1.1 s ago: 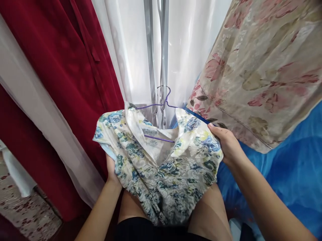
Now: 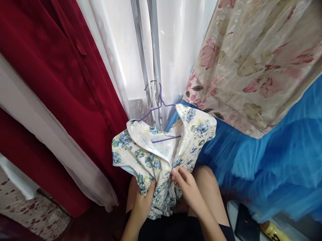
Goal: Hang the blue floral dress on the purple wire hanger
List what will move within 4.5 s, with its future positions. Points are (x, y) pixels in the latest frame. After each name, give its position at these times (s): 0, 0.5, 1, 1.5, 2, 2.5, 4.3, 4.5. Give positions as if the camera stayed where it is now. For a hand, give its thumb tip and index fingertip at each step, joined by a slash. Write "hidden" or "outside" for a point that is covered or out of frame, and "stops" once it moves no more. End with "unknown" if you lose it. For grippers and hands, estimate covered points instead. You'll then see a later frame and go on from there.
blue floral dress: (162, 157) (163, 155) (160, 148) (157, 146) (168, 151) (175, 150) (169, 167) (160, 161)
left hand: (154, 181)/(148, 173) (163, 183)/(154, 177) (175, 185)/(179, 187) (168, 172)/(169, 174) (160, 118)/(162, 118) unknown
right hand: (173, 171)/(174, 181) (177, 177)/(183, 190) (177, 148)/(177, 158) (172, 122)/(169, 129) (171, 132)/(175, 139) (170, 163)/(174, 172) (185, 137)/(180, 129) (178, 131)/(176, 126)

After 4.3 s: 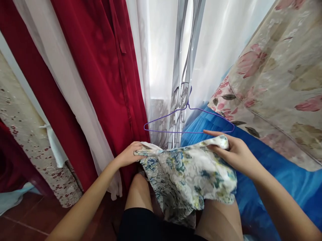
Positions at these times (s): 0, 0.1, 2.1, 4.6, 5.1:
blue floral dress: (186, 174) (175, 164) (185, 162) hidden hidden
left hand: (144, 150)/(140, 148) (145, 143)/(145, 141) (148, 125)/(152, 129) unknown
right hand: (209, 146)/(204, 136) (200, 138)/(197, 133) (243, 132)/(228, 134) unknown

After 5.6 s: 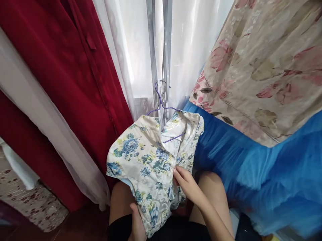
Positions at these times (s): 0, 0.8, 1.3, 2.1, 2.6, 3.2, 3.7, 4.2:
blue floral dress: (153, 167) (153, 160) (164, 151) (164, 149) (165, 148) (173, 158) (195, 206) (188, 156)
right hand: (174, 169)/(177, 180) (170, 170)/(173, 176) (169, 183)/(174, 194) (172, 123)/(172, 131) (168, 141)/(174, 148) (173, 167)/(174, 173) (190, 184)/(191, 188) (191, 109)/(192, 117)

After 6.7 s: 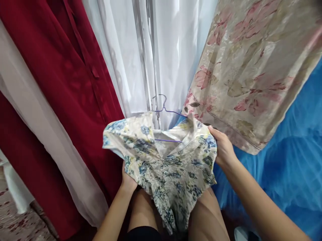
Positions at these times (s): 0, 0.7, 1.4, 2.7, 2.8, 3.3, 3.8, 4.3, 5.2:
blue floral dress: (166, 167) (156, 170) (157, 169) (165, 166) (166, 170) (159, 154) (175, 167) (195, 179) (158, 179)
purple wire hanger: (164, 115) (161, 124) stops
left hand: (131, 152)/(144, 151) (151, 194)/(146, 184) (151, 195)/(140, 184) (165, 166)/(167, 156) (165, 147)/(167, 139) (115, 129)/(117, 133) (138, 169)/(139, 173) (182, 186)/(185, 182) (120, 164)/(122, 162)
right hand: (209, 128)/(206, 132) (166, 187)/(165, 198) (166, 183)/(169, 190) (171, 141)/(173, 147) (170, 141)/(172, 147) (164, 158)/(169, 164) (187, 179)/(189, 188) (186, 186)/(175, 184) (176, 153)/(171, 143)

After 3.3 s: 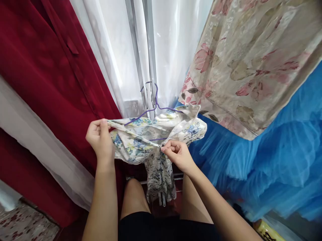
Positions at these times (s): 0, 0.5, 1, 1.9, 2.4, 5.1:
blue floral dress: (156, 144) (172, 156) (192, 167) (155, 169) (157, 156) hidden
left hand: (104, 119)/(107, 123) (134, 159)/(135, 163) (180, 174)/(182, 170) (114, 156)/(116, 154) (135, 127)/(135, 124) unknown
right hand: (161, 148)/(166, 154) (184, 166)/(186, 175) (183, 173)/(172, 173) (173, 142)/(168, 132) (180, 138)/(178, 128) unknown

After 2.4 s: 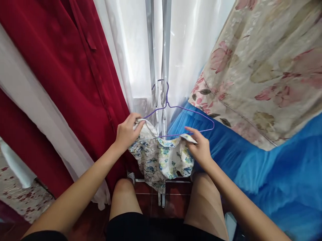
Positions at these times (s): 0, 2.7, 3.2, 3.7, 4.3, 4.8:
blue floral dress: (162, 155) hidden hidden (155, 163) (154, 159) (159, 152)
purple wire hanger: (169, 117) hidden hidden (157, 113) stops

